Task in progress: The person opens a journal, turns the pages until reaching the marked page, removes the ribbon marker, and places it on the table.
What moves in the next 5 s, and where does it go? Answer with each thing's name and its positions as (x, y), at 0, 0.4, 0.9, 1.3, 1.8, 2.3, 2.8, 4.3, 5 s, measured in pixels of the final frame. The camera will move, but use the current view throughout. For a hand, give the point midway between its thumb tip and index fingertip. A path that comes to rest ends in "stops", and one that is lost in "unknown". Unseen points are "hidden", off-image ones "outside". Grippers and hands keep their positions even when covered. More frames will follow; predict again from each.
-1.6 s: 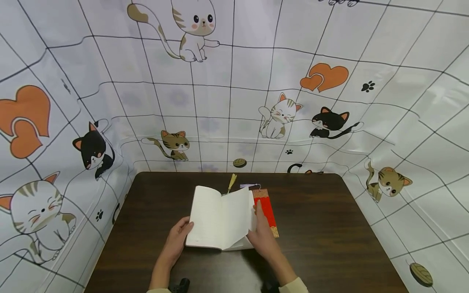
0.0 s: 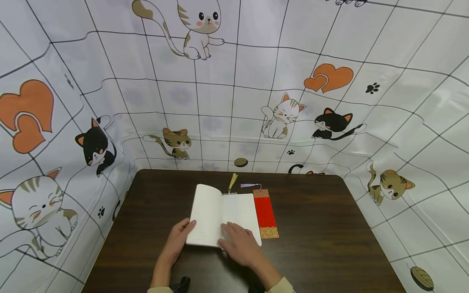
right hand: (218, 232) (228, 236) (230, 238) (230, 238) (236, 234) (237, 215) (212, 231) (234, 214) (235, 213)

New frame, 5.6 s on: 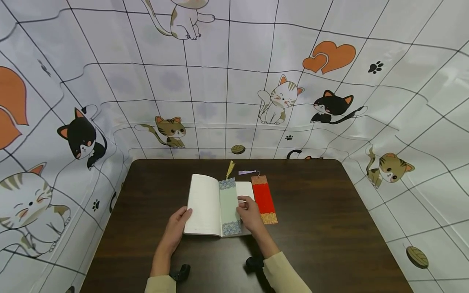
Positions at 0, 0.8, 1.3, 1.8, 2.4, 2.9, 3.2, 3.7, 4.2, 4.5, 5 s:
pale green tasseled bookmark: (229, 207) (263, 195) (281, 194) (281, 196) stops
right hand: (235, 202) (269, 192) (285, 192) (286, 193) (281, 191) (244, 203) (231, 207) (222, 224) (226, 225) stops

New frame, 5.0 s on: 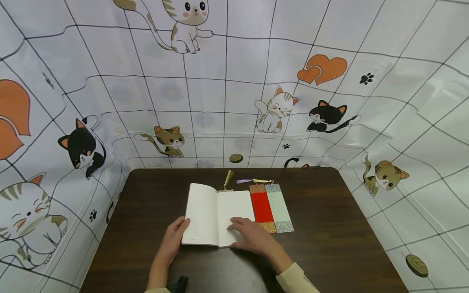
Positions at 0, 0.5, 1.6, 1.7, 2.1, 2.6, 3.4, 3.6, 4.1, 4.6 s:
right hand: (227, 237) (226, 234) (233, 238) (235, 239) (235, 239) (239, 219) (209, 234) (206, 239) (205, 241) (220, 234)

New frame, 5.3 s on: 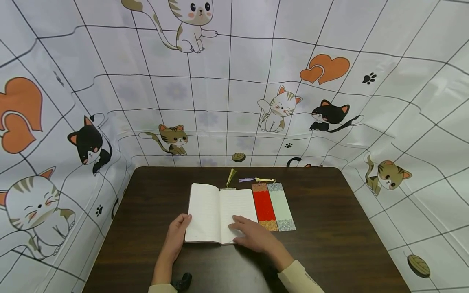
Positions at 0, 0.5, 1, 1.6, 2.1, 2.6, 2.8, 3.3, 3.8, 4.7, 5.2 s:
right hand: (229, 233) (235, 236) (240, 223) (237, 211) (218, 222) (208, 230) (208, 231) (217, 222) (228, 233) (237, 239) (236, 232)

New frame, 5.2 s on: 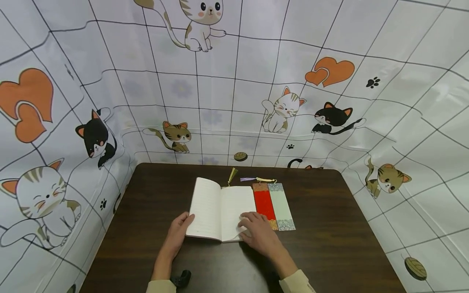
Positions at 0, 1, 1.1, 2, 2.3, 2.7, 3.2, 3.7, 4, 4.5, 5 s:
right hand: (237, 230) (220, 218) (217, 221) (208, 227) (217, 223) (229, 226) (232, 229) (232, 229) (235, 229) (237, 217) (223, 212)

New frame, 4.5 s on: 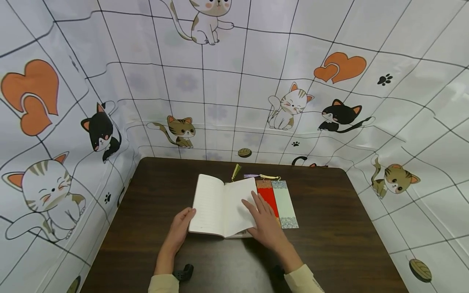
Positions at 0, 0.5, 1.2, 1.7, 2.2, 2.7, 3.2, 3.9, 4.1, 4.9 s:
pale yellow tasseled bookmark: hidden (235, 208) (235, 208) (235, 208) (235, 208) (235, 209) (233, 208) (248, 201) (258, 198) (297, 199)
right hand: (241, 214) (227, 209) (209, 229) (213, 225) (242, 211) (238, 213) (238, 212) (253, 206) (262, 202) (302, 203)

